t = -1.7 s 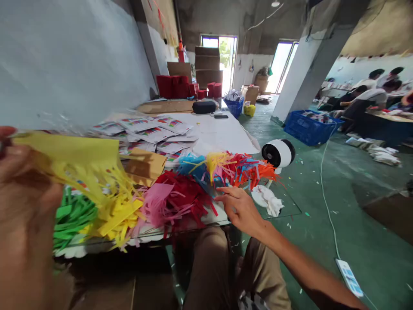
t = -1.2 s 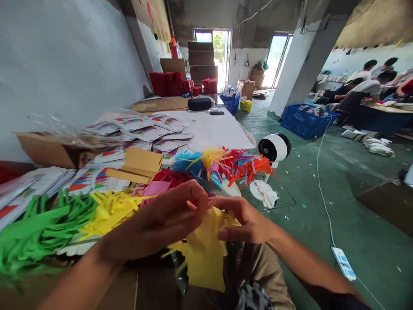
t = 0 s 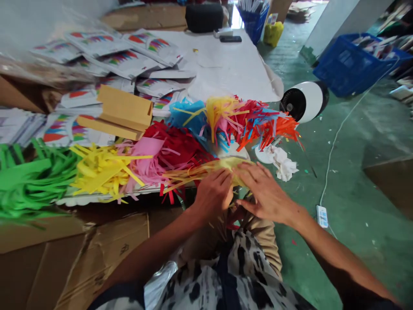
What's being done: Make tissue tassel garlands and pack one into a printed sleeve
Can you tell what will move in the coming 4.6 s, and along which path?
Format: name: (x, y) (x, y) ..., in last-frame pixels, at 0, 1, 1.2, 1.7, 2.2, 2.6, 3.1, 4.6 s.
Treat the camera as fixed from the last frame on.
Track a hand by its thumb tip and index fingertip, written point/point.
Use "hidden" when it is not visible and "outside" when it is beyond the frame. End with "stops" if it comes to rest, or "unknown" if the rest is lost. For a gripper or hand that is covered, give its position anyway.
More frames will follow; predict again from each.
left hand: (229, 187)/(235, 176) (214, 176)/(211, 178) (213, 176)/(210, 178) (210, 174)/(212, 166) (219, 188)/(231, 179) (218, 189)/(225, 183) (220, 184)/(221, 180) (214, 180)/(212, 182)
right hand: (239, 193)/(231, 169) (238, 169)/(242, 171) (236, 167)/(243, 171) (234, 165)/(244, 171) (243, 158)/(246, 158) (239, 184)/(229, 176) (238, 178)/(231, 176) (240, 178)/(239, 179)

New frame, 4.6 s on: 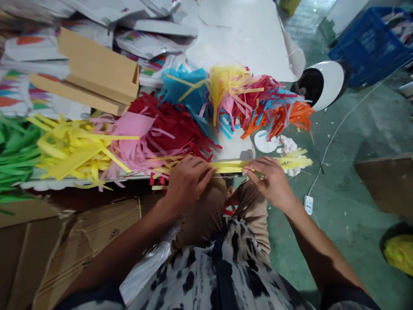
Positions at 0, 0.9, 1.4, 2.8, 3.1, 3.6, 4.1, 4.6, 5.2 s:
yellow fringed tissue sheet: (229, 166) (229, 164) (232, 165) (227, 165) (228, 165) (228, 164) (238, 163) (229, 162) (229, 169)
left hand: (215, 170)/(212, 173) (222, 175)/(233, 172) (211, 175)/(221, 172) (214, 163)/(212, 167) (213, 163)/(211, 167) (203, 168)/(211, 168) (227, 166)/(227, 167) (218, 161)/(211, 162) (219, 179)/(225, 172)
right hand: (244, 171)/(243, 171) (240, 172)/(229, 167) (256, 173)/(243, 167) (243, 160)/(247, 164) (243, 160)/(247, 163) (253, 171)/(244, 166) (247, 169)/(242, 165) (243, 161)/(244, 162) (238, 176)/(230, 168)

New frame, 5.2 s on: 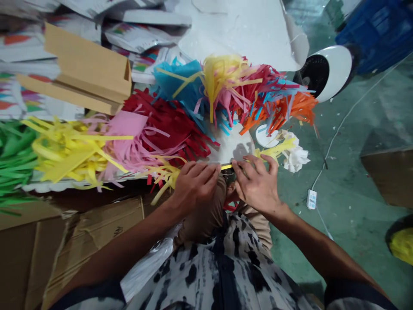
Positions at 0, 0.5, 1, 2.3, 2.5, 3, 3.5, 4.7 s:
yellow fringed tissue sheet: (226, 167) (219, 195) (210, 252) (135, 202) (135, 195) (139, 182) (143, 187) (165, 258)
left hand: (217, 177)/(223, 170) (217, 188)/(222, 185) (226, 220)/(222, 217) (169, 162)/(169, 164) (174, 162)/(173, 164) (179, 159)/(183, 163) (177, 157)/(182, 163) (211, 192)/(210, 195)
right hand: (236, 174)/(228, 166) (238, 184)/(228, 184) (235, 200)/(226, 203) (171, 82)/(168, 89) (204, 42)/(205, 42) (205, 64)/(202, 63) (202, 36)/(208, 40) (223, 192)/(211, 192)

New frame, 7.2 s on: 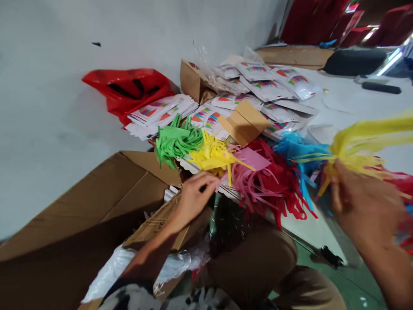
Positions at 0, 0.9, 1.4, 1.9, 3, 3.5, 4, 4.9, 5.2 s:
yellow fringed tissue sheet: (368, 142) (342, 162) stops
green fringed tissue sheet: hidden (178, 135) (174, 113) (183, 115) (198, 154) (201, 139) (244, 125) (242, 145) (271, 108)
stack of green fringed tissue: (177, 140) (180, 141) (174, 129) (178, 132) (180, 149) (183, 145) (177, 140) (186, 141) (186, 141)
left hand: (217, 180)/(219, 184) (174, 118)/(172, 121) (170, 77)/(165, 87) (176, 83)/(169, 87) (217, 141)/(208, 136) (172, 126)/(168, 126) (148, 111)/(145, 117) (189, 148)/(196, 137) (189, 139)/(192, 126)
right hand: (326, 184)/(328, 169) (306, 200)/(303, 187) (303, 208)/(298, 195) (306, 217)/(298, 204) (242, 171)/(239, 154) (232, 134)/(230, 135) (280, 106)/(281, 110) (258, 143)/(258, 142) (308, 107)/(300, 101)

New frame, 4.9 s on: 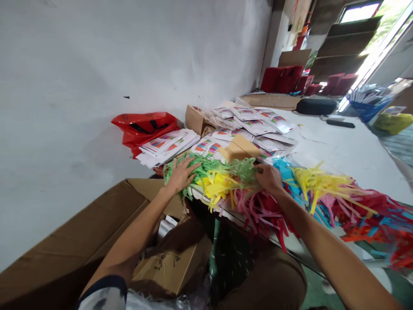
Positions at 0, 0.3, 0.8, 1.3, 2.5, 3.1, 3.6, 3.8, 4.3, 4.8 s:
green fringed tissue sheet: (242, 171) (261, 143) (339, 183) (361, 262) (342, 260) (340, 255) (335, 256) (335, 256) (338, 254) (342, 256)
left hand: (195, 174)/(201, 164) (195, 166)/(198, 155) (183, 161)/(188, 154) (362, 262)/(335, 241) (331, 242)/(337, 221) (327, 266)/(329, 270) (320, 238)/(313, 239) (320, 236)/(309, 234) (319, 243)/(313, 240) (331, 241)/(323, 242)
right hand: (255, 168)/(254, 167) (286, 143)/(280, 139) (360, 213)/(385, 196) (395, 305)/(405, 283) (366, 259)/(364, 257) (365, 297)/(344, 274) (365, 272)/(364, 277) (366, 272)/(365, 277) (366, 278)/(365, 280) (367, 276)/(369, 284)

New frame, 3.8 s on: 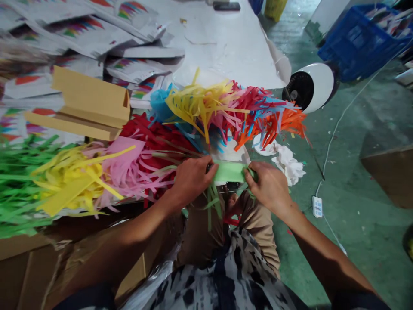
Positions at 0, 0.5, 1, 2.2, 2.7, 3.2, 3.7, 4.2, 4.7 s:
green fringed tissue sheet: (229, 173) (229, 171) (231, 171) (228, 173) (238, 171) (235, 174) (234, 181) (229, 178) (227, 177)
left hand: (216, 165)/(212, 166) (214, 173)/(211, 173) (217, 169)/(214, 172) (207, 169)/(212, 157) (236, 202)/(241, 180) (216, 191)/(221, 183) (221, 193)/(229, 186) (216, 188)/(218, 187) (213, 175)/(206, 176)
right hand: (246, 171)/(248, 173) (247, 175)/(248, 175) (247, 174)/(250, 176) (247, 173)/(252, 177) (248, 192)/(240, 177) (251, 191)/(243, 181) (248, 192)/(237, 188) (246, 181)/(244, 180) (244, 177)/(246, 178)

